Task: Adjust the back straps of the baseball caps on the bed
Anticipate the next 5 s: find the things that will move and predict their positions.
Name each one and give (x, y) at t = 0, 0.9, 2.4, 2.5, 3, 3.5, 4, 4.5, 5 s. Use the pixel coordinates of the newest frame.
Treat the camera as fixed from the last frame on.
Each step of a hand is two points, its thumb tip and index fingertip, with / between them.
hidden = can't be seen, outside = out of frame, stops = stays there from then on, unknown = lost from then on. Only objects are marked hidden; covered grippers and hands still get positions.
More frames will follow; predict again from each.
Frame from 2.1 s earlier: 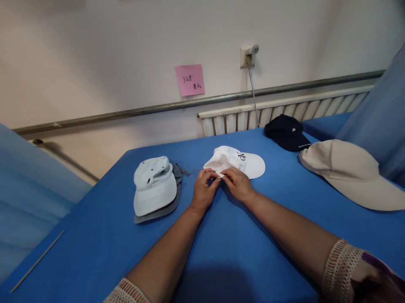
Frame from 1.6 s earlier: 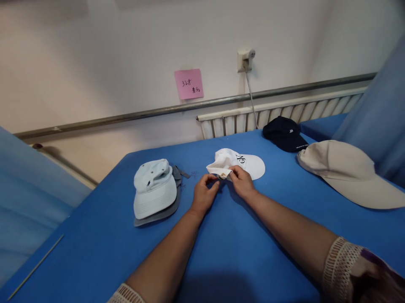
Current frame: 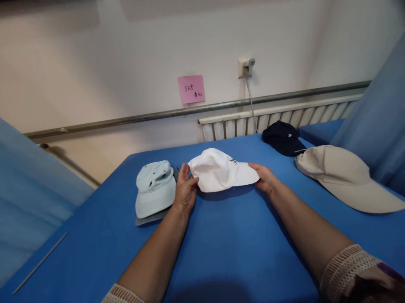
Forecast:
white CK baseball cap: (220, 171) (163, 152) (151, 188) stops
beige baseball cap: (342, 175) (342, 175) (332, 168) (328, 167) (229, 173) (236, 172) stops
left hand: (199, 179)/(187, 164) (158, 181)/(155, 178) (235, 205)/(241, 203) (234, 202)/(237, 197) (201, 183)/(203, 180) (214, 191)/(212, 179) (214, 185)/(213, 180) (221, 195)/(221, 188) (218, 192)/(214, 193)
right hand: (247, 165)/(242, 166) (217, 190)/(216, 188) (359, 190)/(379, 185) (352, 188)/(365, 181) (261, 165)/(261, 161) (218, 193)/(214, 185) (218, 193)/(216, 186) (223, 193)/(218, 187) (219, 195)/(215, 190)

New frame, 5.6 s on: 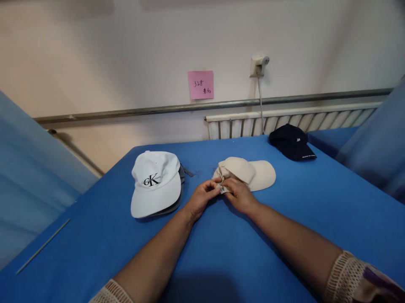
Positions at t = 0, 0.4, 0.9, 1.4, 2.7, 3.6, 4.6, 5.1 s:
beige baseball cap: (242, 173) (243, 173) (243, 172) (242, 173) (237, 179) (231, 165) (153, 178) (153, 178)
left hand: (220, 189)/(218, 191) (214, 184)/(214, 187) (224, 192)/(221, 187) (221, 189)/(222, 188) (216, 191)/(215, 190) (222, 187)/(220, 185) unknown
right hand: (225, 191)/(219, 188) (227, 187)/(222, 184) (229, 185)/(224, 183) (225, 190)/(219, 185) (267, 166)/(272, 166) (233, 187)/(233, 183) (261, 173)/(266, 169) (296, 154)/(303, 152)

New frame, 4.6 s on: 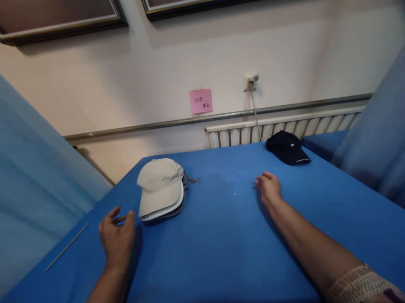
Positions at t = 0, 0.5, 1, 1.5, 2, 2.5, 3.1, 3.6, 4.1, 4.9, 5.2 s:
navy baseball cap: (287, 147) (287, 144) (239, 158) (233, 175) (242, 176) (243, 176) (244, 179) (245, 179) (244, 180) (234, 184) (228, 188)
right hand: (258, 177)/(263, 173) (293, 158)/(299, 156) (272, 169)/(271, 166) (258, 177)/(256, 169) (232, 195)/(229, 186) (236, 196)/(230, 189) (234, 194)/(228, 191) (235, 191)/(232, 187) (235, 189)/(235, 197) (258, 172)/(259, 168) (253, 177)/(250, 184)

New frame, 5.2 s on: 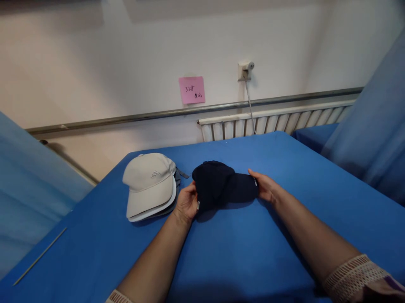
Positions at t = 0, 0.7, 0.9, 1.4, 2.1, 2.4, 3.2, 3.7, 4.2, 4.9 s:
navy baseball cap: (222, 184) (228, 167) (218, 170) (146, 139) (146, 172) stops
left hand: (201, 188)/(201, 181) (220, 189)/(221, 185) (218, 187)/(217, 185) (135, 164)/(127, 153) (123, 206)/(108, 200) (205, 200)/(208, 197) (208, 151)/(211, 161) (184, 142)/(194, 164) (185, 144)/(194, 164) (193, 150)/(201, 167)
right hand: (247, 172)/(244, 179) (243, 175)/(240, 170) (229, 187)/(228, 186) (225, 195)/(223, 194) (228, 188)/(228, 189) (226, 189)/(226, 189) (270, 141)/(250, 154) (278, 130)/(260, 152) (266, 132)/(255, 152) unknown

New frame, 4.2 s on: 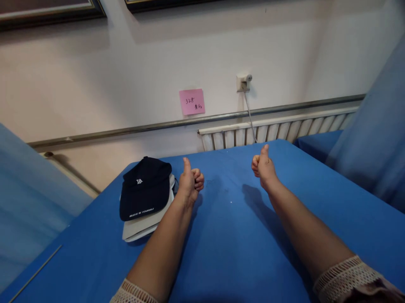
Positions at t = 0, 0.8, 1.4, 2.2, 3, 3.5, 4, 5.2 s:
navy baseball cap: (145, 187) (145, 187) (145, 187) (232, 180) (230, 191) (219, 186) (216, 183) (226, 197)
left hand: (185, 158)/(193, 178) (193, 163)/(201, 181) (146, 224)/(148, 217) (192, 182)/(197, 181) (218, 197)/(221, 189) (222, 203)/(224, 205) (207, 195)/(210, 194) (232, 213)/(234, 208)

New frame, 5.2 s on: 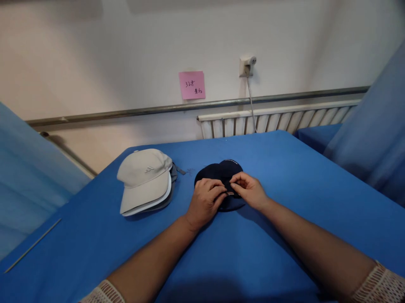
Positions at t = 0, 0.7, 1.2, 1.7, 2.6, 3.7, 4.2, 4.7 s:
left hand: (225, 194)/(227, 190) (223, 193)/(224, 191) (224, 195)/(224, 195) (223, 195)/(225, 194) (228, 207)/(231, 208) (225, 191)/(224, 190) (228, 194)/(226, 200) (228, 194)/(226, 201)
right hand: (231, 184)/(231, 184) (228, 196)/(227, 193) (227, 204)/(231, 195) (227, 201)/(228, 197) (232, 195)/(235, 189) (234, 193)/(234, 184) (234, 195)/(233, 188) (233, 197)/(231, 191)

